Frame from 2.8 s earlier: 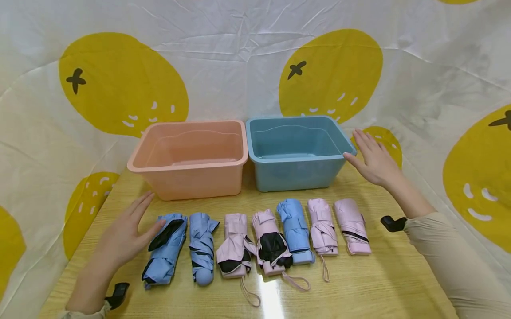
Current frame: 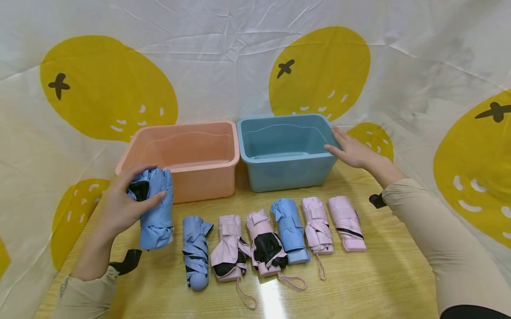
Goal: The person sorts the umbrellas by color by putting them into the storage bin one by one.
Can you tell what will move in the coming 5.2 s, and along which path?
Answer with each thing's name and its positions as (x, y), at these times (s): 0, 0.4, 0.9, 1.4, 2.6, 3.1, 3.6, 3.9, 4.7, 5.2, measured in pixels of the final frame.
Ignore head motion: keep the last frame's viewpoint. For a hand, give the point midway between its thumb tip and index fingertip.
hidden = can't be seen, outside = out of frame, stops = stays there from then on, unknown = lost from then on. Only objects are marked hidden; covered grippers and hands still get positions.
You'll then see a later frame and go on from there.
folded blue umbrella with black lining: (155, 206) (168, 162) (190, 127) (213, 141) (222, 154) (223, 157) stops
left hand: (156, 182) (160, 134) (181, 101) (209, 119) (224, 147) (223, 148) (226, 142) (225, 136) (203, 169) (199, 211)

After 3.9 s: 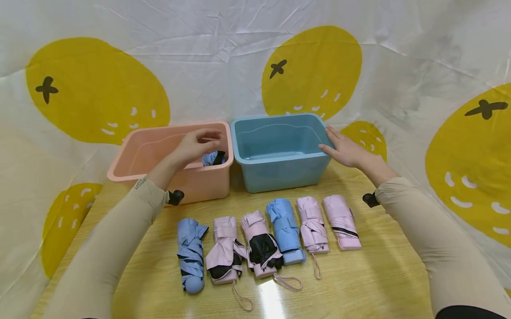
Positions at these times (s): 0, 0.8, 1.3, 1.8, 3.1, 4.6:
folded blue umbrella with round handle: (191, 255) (191, 255) (191, 255) (191, 255) (189, 250) (173, 162)
left hand: (218, 138) (195, 172) (192, 214) (195, 232) (192, 223) (164, 139)

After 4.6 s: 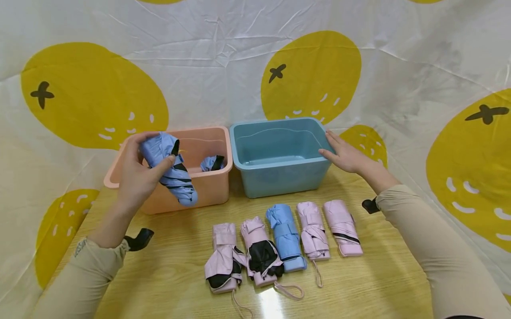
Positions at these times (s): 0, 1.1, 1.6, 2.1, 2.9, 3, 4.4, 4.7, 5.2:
folded blue umbrella with round handle: (171, 167) (181, 154) (188, 162) (188, 165) stops
left hand: (162, 145) (182, 140) (189, 157) (188, 162) (188, 150) (187, 145) (213, 209) (227, 227) (233, 236)

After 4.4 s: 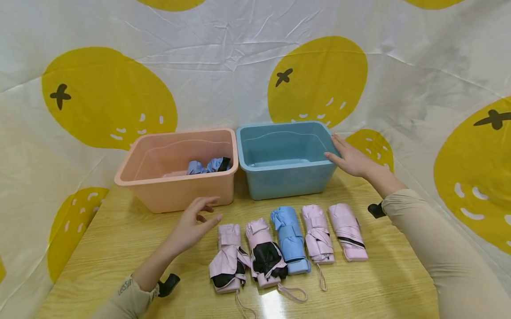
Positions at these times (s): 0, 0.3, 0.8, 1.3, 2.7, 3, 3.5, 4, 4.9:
folded pink umbrella with black lining: (228, 258) (228, 258) (230, 258) (228, 258) (234, 174) (242, 139) (261, 135) (271, 150) (271, 158)
left hand: (219, 209) (232, 228) (238, 236) (236, 238) (229, 155) (236, 121) (259, 118) (273, 138) (275, 153)

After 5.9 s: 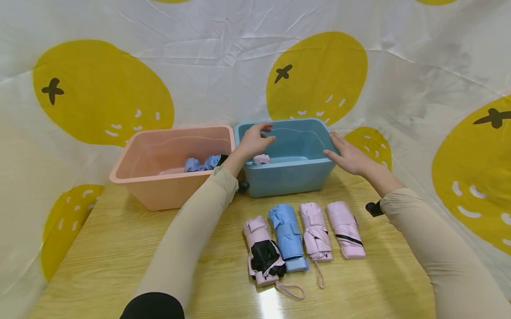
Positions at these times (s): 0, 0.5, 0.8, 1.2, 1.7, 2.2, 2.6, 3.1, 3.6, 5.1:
folded pink and black umbrella: (263, 251) (263, 251) (263, 251) (263, 251) (264, 251) (265, 252) (265, 252) (265, 245) (265, 210) (279, 144)
left hand: (274, 130) (258, 139) (253, 168) (258, 205) (262, 227) (265, 231) (265, 232) (265, 226) (261, 190) (277, 133)

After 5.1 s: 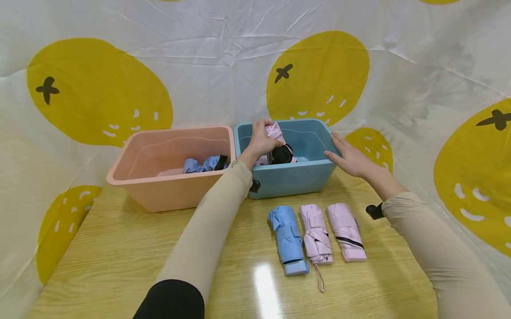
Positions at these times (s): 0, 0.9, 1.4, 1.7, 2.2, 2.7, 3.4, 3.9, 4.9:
folded pink and black umbrella: (279, 145) (281, 153) (282, 154) stops
left hand: (277, 133) (283, 149) (281, 151) (283, 150) (288, 143) (278, 167) (290, 217) (297, 220) (290, 222)

